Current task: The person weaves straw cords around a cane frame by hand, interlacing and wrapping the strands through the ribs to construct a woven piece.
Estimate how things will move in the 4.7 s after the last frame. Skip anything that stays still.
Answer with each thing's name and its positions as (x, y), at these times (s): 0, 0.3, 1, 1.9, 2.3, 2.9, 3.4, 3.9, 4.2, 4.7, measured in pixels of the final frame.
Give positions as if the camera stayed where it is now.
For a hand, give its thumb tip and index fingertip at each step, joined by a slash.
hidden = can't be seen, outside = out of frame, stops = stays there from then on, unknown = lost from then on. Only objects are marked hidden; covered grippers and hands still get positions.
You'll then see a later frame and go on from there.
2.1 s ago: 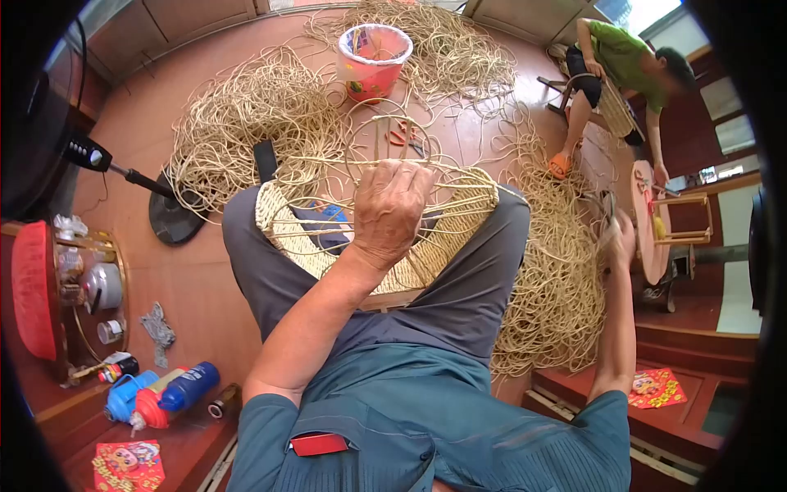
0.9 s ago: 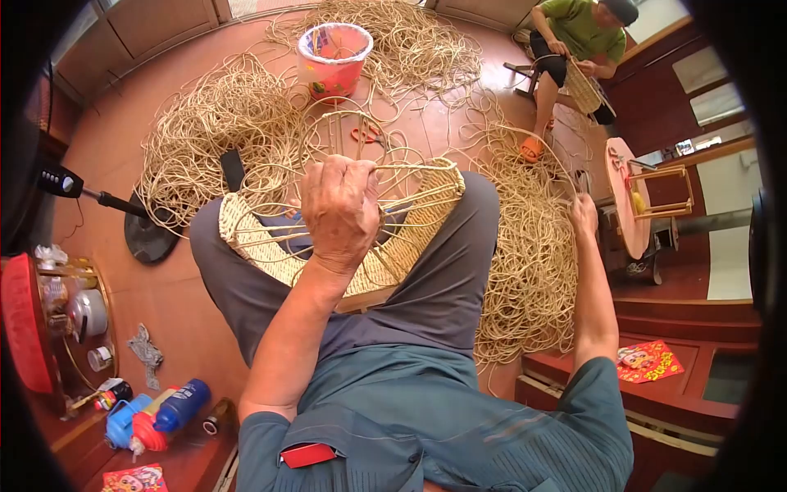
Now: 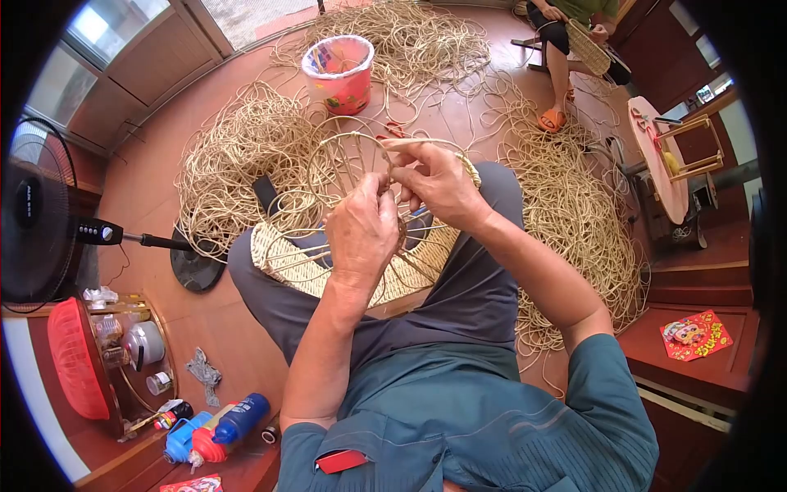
long straw weaving cord: (412, 140) (431, 148) (456, 193) (486, 195) (454, 189) (427, 190) (423, 174) (408, 150) (380, 168) (324, 176)
left hand: (387, 193)/(384, 184) (399, 185)/(396, 177) (380, 183)/(373, 186) (381, 181)/(369, 184) (380, 179)/(369, 181) (373, 179)/(364, 180) (369, 162)/(365, 159) (371, 164)/(374, 145) (350, 188)/(353, 163) (290, 190)/(288, 174)
right hand: (391, 168)/(385, 151) (452, 152)/(443, 136) (544, 169)/(544, 151) (646, 235)/(643, 231) (588, 213)/(593, 194) (406, 234)/(394, 201) (388, 214)/(381, 171) (377, 212)/(376, 185) (375, 214)/(374, 179) (375, 221)/(354, 189)

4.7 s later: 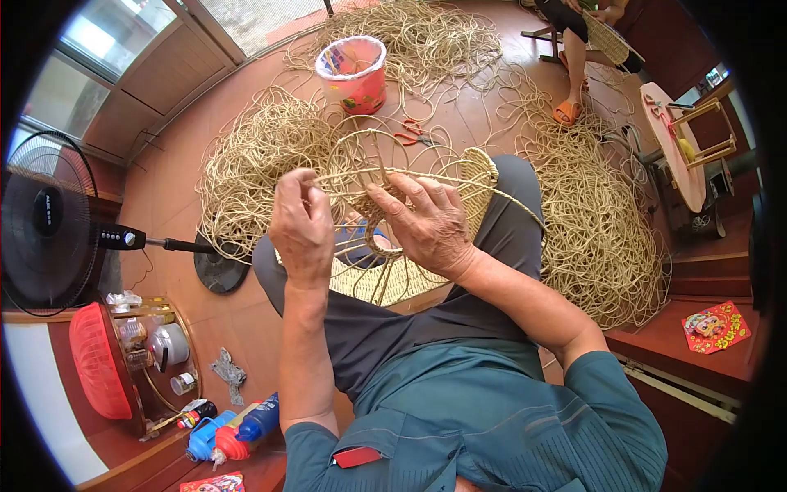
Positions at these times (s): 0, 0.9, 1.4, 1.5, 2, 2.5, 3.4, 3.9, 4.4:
long straw weaving cord: (344, 173) (359, 114) (349, 122) (350, 126) (345, 176) (296, 213) (320, 209) (282, 227) (238, 251)
left hand: (311, 188)/(309, 173) (355, 123)/(355, 125) (363, 164)/(352, 138) (359, 169)/(351, 144) (340, 193)/(329, 204) (250, 241)/(245, 251) (297, 211)/(295, 211) (233, 220)/(230, 208) (183, 276)/(183, 279)
right hand: (396, 215)/(374, 185) (388, 230)/(373, 182) (387, 230)/(369, 181) (388, 229)/(369, 181) (391, 224)/(370, 186) (344, 208)/(353, 201) (350, 207)/(359, 206) stops

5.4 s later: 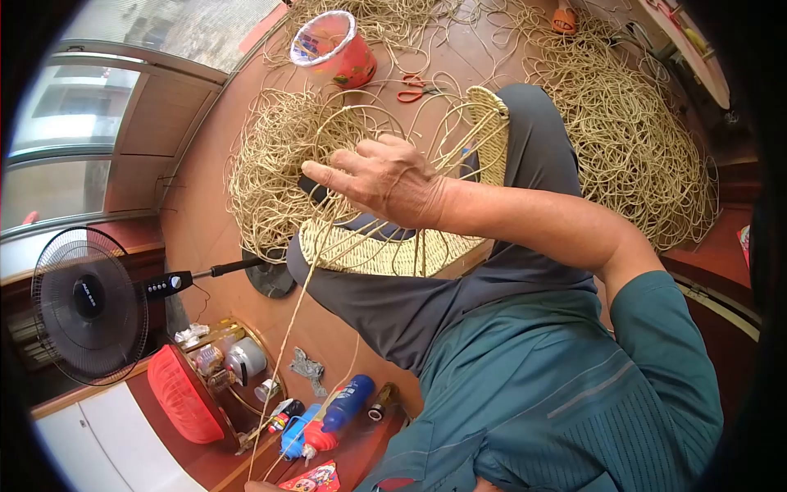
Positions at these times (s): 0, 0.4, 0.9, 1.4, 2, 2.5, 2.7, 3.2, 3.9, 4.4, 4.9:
cane frame with woven straw: (406, 221) (405, 216) (403, 207) (411, 208) (429, 212) (429, 212) (429, 212) (414, 219) (409, 228) stops
long straw weaving cord: (289, 330) (292, 316) (299, 265) (260, 319) (524, 159) (443, 289) (371, 293) (284, 321) (287, 339) (289, 329) (259, 348)
left hand: (250, 425)/(256, 430) (263, 388)/(268, 393) (261, 356)/(266, 362) (196, 325)/(190, 323) (408, 237)/(406, 229) (302, 304)/(293, 311) (263, 319)/(260, 325) (237, 415)/(236, 416) (241, 443)/(248, 447) (228, 447)/(238, 452) (235, 416)/(234, 418)
right hand: (349, 187)/(307, 168) (350, 185)/(312, 169) (344, 186)/(307, 158) (334, 192)/(308, 169) (632, 38)/(624, 26) (723, 182)/(719, 185) (682, 126)/(680, 124) (363, 195)/(344, 185) (436, 317)/(429, 300) (345, 201)/(343, 188) (340, 181)/(300, 159)

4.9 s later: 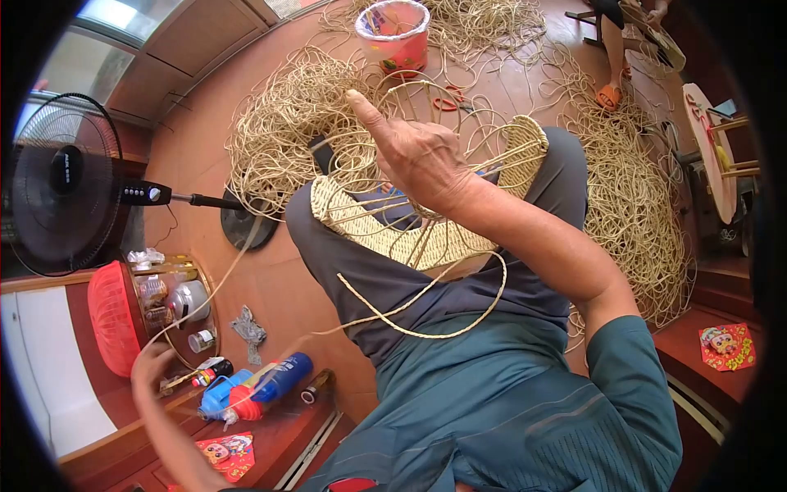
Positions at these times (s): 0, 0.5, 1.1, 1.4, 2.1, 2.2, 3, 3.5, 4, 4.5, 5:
cane frame with woven straw: (430, 214) (428, 210) (435, 211) (438, 211) (438, 209) (439, 209) (442, 203) stops
long straw weaving cord: (215, 292) (365, 203) (436, 110) (439, 88) (390, 98) (388, 95) (470, 46) (451, 111) (520, 100) (571, 127) (518, 97)
left hand: (169, 356)/(167, 358) (343, 217)/(344, 208) (398, 160)/(404, 144) (411, 142)/(410, 134) (416, 146)/(417, 139) (416, 146)/(415, 140) (456, 130)/(448, 132) (458, 143)/(450, 137) (464, 141)/(469, 131) (466, 145)/(469, 133) (461, 146)/(465, 136)
right hand: (387, 144)/(362, 107) (379, 146)/(361, 104) (460, 114)/(459, 105) (458, 78)/(463, 63) (427, 129)/(396, 58) (427, 125)/(404, 62) (505, 100)/(507, 65) (462, 123)/(458, 87) (570, 103)/(569, 80) (638, 120)/(642, 100) (590, 94)/(583, 87)

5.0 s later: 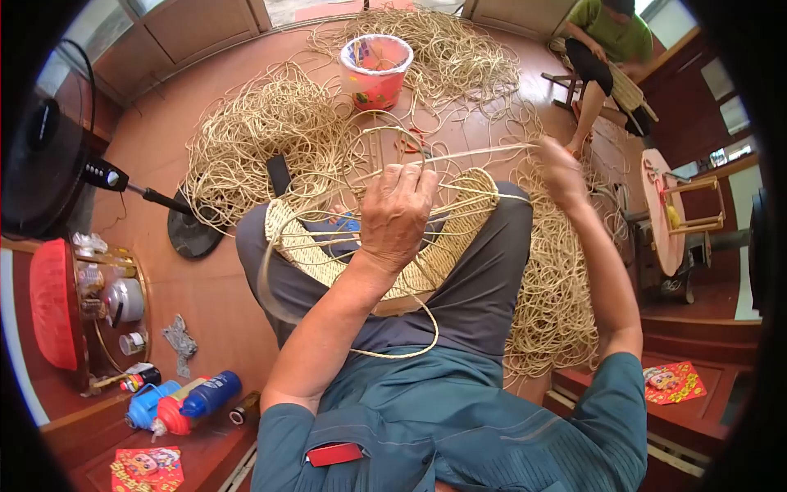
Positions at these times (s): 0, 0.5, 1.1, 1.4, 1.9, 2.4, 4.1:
long straw weaving cord: (480, 151) (461, 166) (507, 163) (504, 218) (476, 193) (454, 155) (479, 200)
left hand: (420, 192)/(426, 184) (420, 195)/(427, 184) (421, 193)/(427, 181) (416, 185)/(417, 177) (420, 169)/(411, 170) (421, 182)/(418, 176) (412, 173)/(404, 174)
right hand: (549, 157)/(543, 149) (513, 162)/(505, 143) (588, 173)/(583, 169) (657, 278)/(656, 288) (496, 224)/(486, 203) (430, 170)/(423, 148) (617, 234)/(613, 231)

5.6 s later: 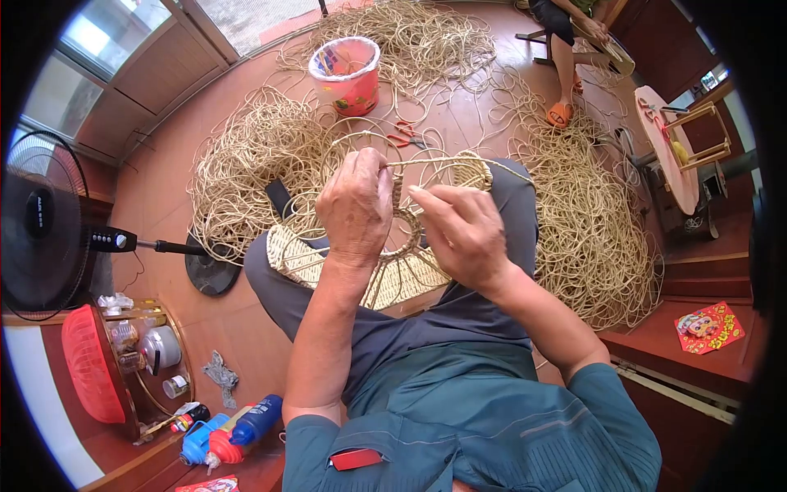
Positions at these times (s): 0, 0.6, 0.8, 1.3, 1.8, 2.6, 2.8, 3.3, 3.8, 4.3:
long straw weaving cord: (430, 160) (426, 147) (425, 146) (380, 169) (306, 169) (318, 119) (331, 112) (333, 146) (320, 187) (231, 262)
left hand: (385, 169)/(379, 168) (379, 158)/(378, 147) (383, 160)/(382, 146) (346, 200)/(345, 173) (261, 172)/(271, 167) (316, 99)/(334, 92) (336, 108)/(333, 95) (340, 174)/(338, 159) (305, 206)/(301, 218) (179, 290)/(178, 303)
right hand: (432, 212)/(420, 181) (391, 204)/(382, 174) (388, 203)/(385, 177) (393, 205)/(386, 176) (388, 215)/(365, 186) (378, 231)/(358, 180) (378, 231)/(358, 179) (378, 227)/(357, 184) (373, 221)/(358, 190) (337, 209)/(344, 206)

